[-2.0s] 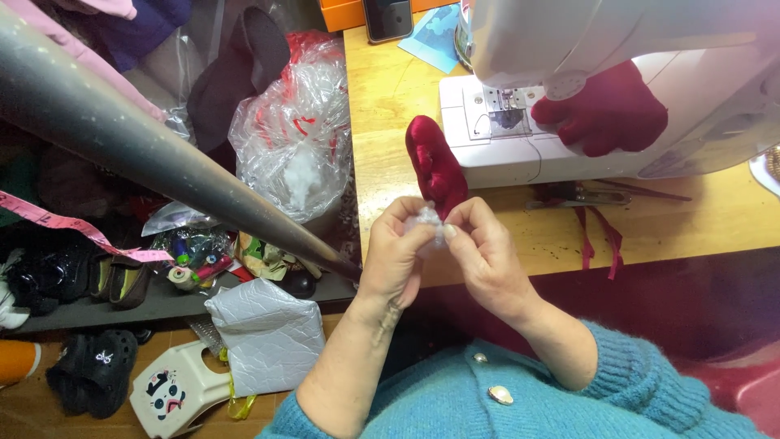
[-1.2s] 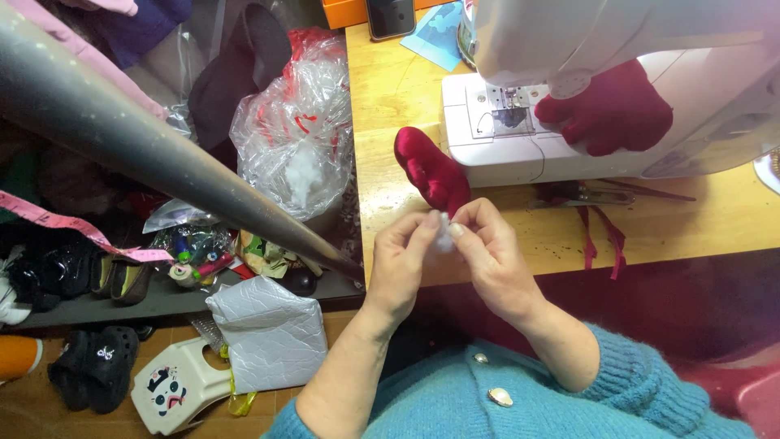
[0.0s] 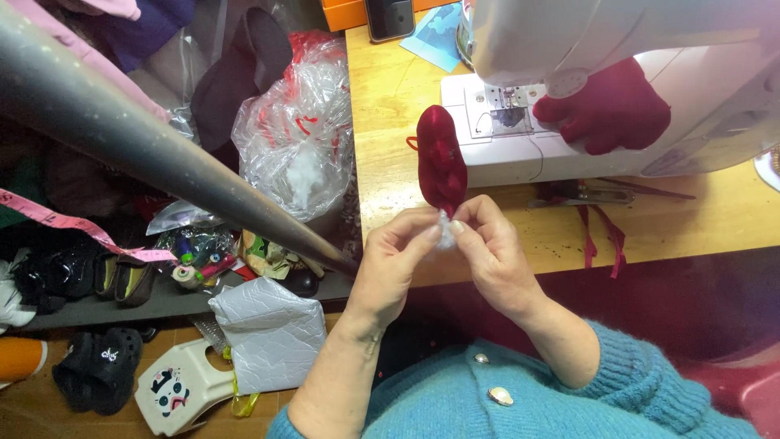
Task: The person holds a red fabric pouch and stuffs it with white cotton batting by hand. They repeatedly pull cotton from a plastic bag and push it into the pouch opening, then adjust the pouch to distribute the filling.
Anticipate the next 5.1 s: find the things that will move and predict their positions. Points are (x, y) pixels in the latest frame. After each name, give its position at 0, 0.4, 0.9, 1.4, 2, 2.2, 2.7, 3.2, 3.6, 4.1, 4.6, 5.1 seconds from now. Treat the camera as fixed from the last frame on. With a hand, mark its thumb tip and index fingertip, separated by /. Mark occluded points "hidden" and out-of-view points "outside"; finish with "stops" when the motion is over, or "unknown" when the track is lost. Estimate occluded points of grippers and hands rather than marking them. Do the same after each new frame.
red fabric pouch: (441, 160) (444, 166) (442, 158) (433, 159) (431, 158) (433, 159) (440, 163) (449, 176) (450, 185) (467, 210) (457, 204) (455, 205)
wad of white cotton batting: (445, 232) (433, 237) (447, 226) (440, 224) (437, 222) (442, 229) (431, 238) (419, 225) (415, 235) (420, 247) (423, 242) (428, 240)
left hand: (438, 227)/(445, 216) (441, 227)/(425, 208) (440, 232)/(452, 212) (438, 225)/(448, 217) (436, 223)/(443, 210) (429, 237)/(449, 209) (434, 229)/(423, 211) (429, 219)/(421, 212) (425, 217)/(413, 223) (429, 234)/(417, 235) (428, 229)/(418, 228) (425, 235)/(430, 231)
right hand: (457, 223)/(451, 225) (450, 227)/(443, 231) (459, 218)/(452, 220) (456, 216)/(449, 221) (452, 215)/(446, 219) (455, 213)/(451, 219) (447, 226)/(444, 232) (428, 246)/(432, 255) (481, 224)/(479, 232) (518, 219)/(524, 211) (701, 207)/(706, 208) (515, 232)/(519, 230)

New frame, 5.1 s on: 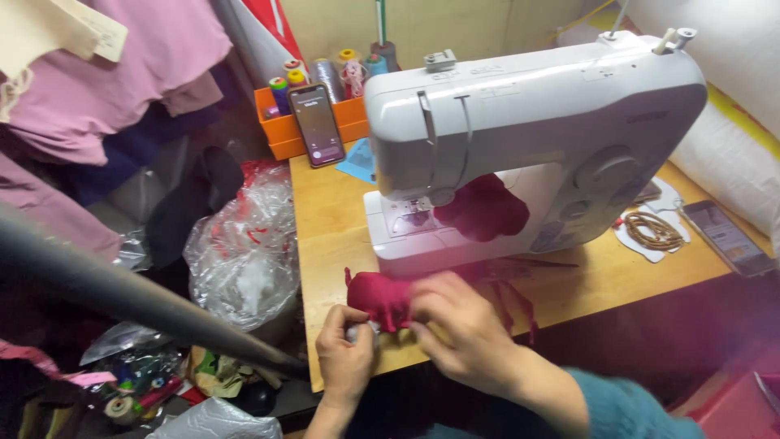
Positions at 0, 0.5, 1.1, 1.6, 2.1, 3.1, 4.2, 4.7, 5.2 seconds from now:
wad of white cotton batting: (363, 333) (355, 330) (384, 322) (388, 341) stops
left hand: (361, 328)/(364, 324) (354, 323)/(355, 315) (375, 314)/(370, 301) (335, 175)/(318, 159) (345, 167)/(316, 153) (337, 169)/(312, 151) (336, 165)/(310, 146) (329, 181)/(316, 170) (332, 166)/(310, 145)
right hand: (416, 317)/(419, 315) (317, 234)/(319, 223) (398, 324)/(379, 303) (406, 331)/(384, 309) (401, 327)/(385, 306) (402, 326)/(385, 307) (406, 326)/(384, 305) (399, 326)/(386, 303) (397, 324)/(384, 306)

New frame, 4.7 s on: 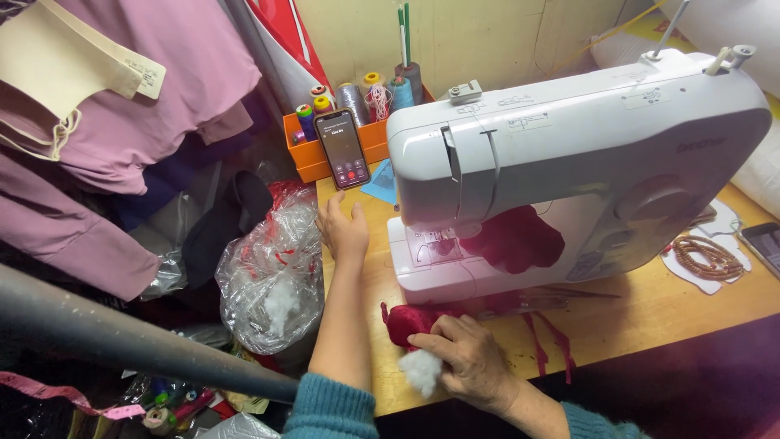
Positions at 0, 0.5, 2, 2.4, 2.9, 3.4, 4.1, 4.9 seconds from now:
red fabric pouch: (416, 326) (415, 327) (405, 332) (403, 322) (399, 320) (390, 314) (392, 316) (417, 340)
wad of white cotton batting: (420, 371) (418, 375) (402, 348) (402, 361) (409, 364) (411, 355) (404, 365) (376, 385)
left hand: (355, 206)/(343, 195) (358, 190)/(337, 169) (403, 350)/(394, 331) (397, 368)/(397, 350) (405, 373)/(405, 354) (400, 362)/(403, 348) (402, 359)/(386, 336) (379, 361)/(371, 356)
right hand: (426, 362)/(413, 337) (425, 360)/(411, 341) (417, 346)/(402, 345) (405, 358)/(404, 348) (417, 355)/(415, 348) (420, 341)/(413, 337) (401, 351)/(401, 348) (405, 371)/(407, 280)

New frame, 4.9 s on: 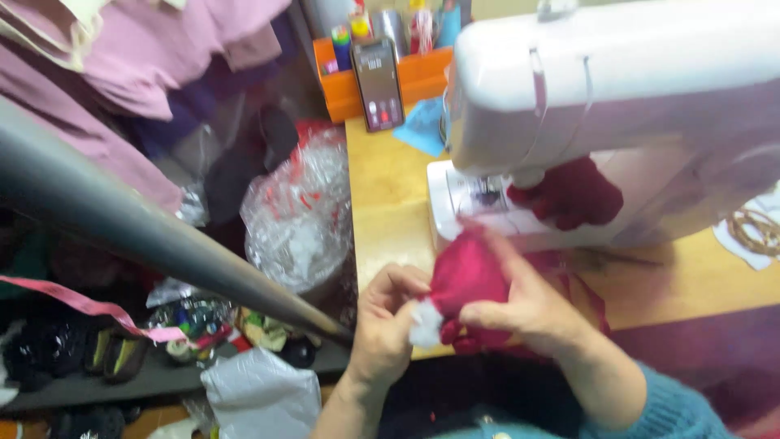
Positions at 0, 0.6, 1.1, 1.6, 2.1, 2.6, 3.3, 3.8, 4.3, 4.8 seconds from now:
red fabric pouch: (470, 283) (482, 280) (493, 274) (489, 278) (490, 278) (493, 285) (496, 294) (492, 293) (483, 292) (469, 299)
wad of white cotton batting: (425, 323) (433, 304) (444, 291) (427, 282) (431, 284) (453, 297) (466, 299) (451, 302) (438, 290) (423, 294)
left hand: (429, 301)/(421, 295) (439, 299)/(439, 275) (442, 285)/(429, 267) (450, 289)/(438, 263) (450, 284)/(432, 278) (458, 297)/(456, 291) (463, 306)/(471, 292) (462, 298)/(451, 286) (457, 285)/(446, 284) (441, 287)/(429, 287)
right hand: (459, 311)/(460, 222) (463, 302)/(464, 247) (463, 292)/(479, 237) (465, 298)/(479, 239) (458, 303)/(472, 252) (471, 302)/(480, 252) (477, 304)/(481, 263) (477, 307)/(475, 271) (465, 308)/(465, 272) (451, 309)/(455, 276)

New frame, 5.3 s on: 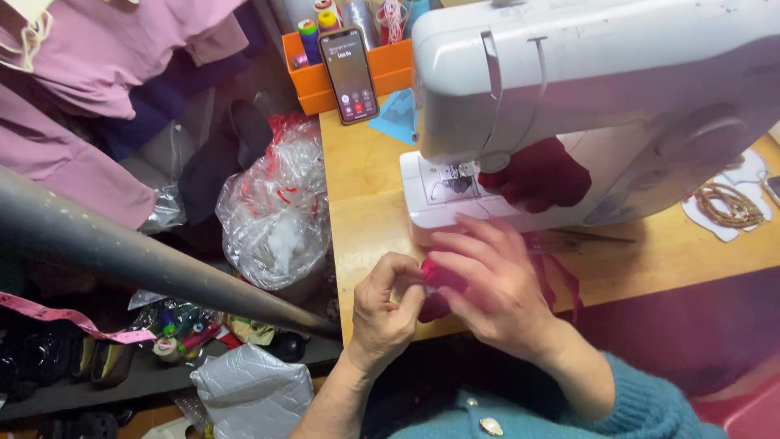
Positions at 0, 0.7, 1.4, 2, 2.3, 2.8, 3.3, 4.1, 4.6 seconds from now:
red fabric pouch: (439, 287) (450, 314) (466, 322) (468, 324) (458, 294) (444, 279) (446, 283) (443, 269) (440, 265)
wad of white cotton batting: (427, 290) (437, 272) (436, 282) (429, 293) (438, 303) (446, 308) (448, 310) (457, 306) (446, 304)
left hand: (413, 283)/(417, 276) (441, 282)/(446, 275) (446, 284)/(445, 278) (442, 293)/(434, 284) (443, 303)/(441, 295) (450, 308)/(450, 299) (448, 315)/(453, 296) (439, 304)/(447, 286) (442, 290)/(434, 279)
right hand: (441, 285)/(436, 255) (446, 283)/(445, 260) (442, 293)/(442, 262) (450, 285)/(446, 284) (455, 291)/(451, 281) (461, 295)/(463, 295) (462, 291)/(463, 291) (470, 281)/(466, 285) (446, 291)/(443, 285)

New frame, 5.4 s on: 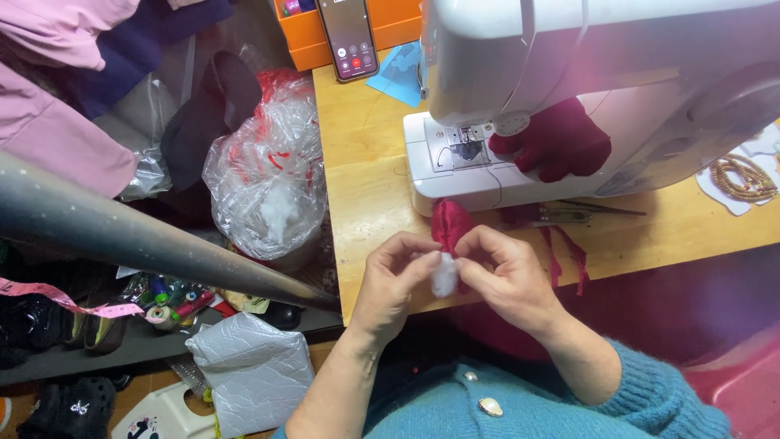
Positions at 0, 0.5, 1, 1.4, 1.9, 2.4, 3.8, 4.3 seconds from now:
red fabric pouch: (452, 234) (444, 229) (442, 228) (444, 224) (451, 225) (451, 225) (479, 261) (488, 275)
wad of white cotton batting: (444, 276) (424, 267) (435, 265) (442, 266) (445, 261) (443, 260) hidden hidden
left hand: (442, 256)/(437, 243) (430, 261)/(427, 249) (435, 266)/(425, 236) (426, 258)/(433, 254) (440, 259)/(445, 255) (442, 256)/(437, 241) (444, 243)/(453, 238) (448, 267)/(442, 255)
right hand: (459, 260)/(451, 261) (445, 264)/(439, 266) (448, 263)/(442, 262) (449, 259)/(444, 260) (448, 259)/(444, 262) (445, 260)/(441, 262) (465, 245)/(483, 199) (472, 283)/(482, 210)

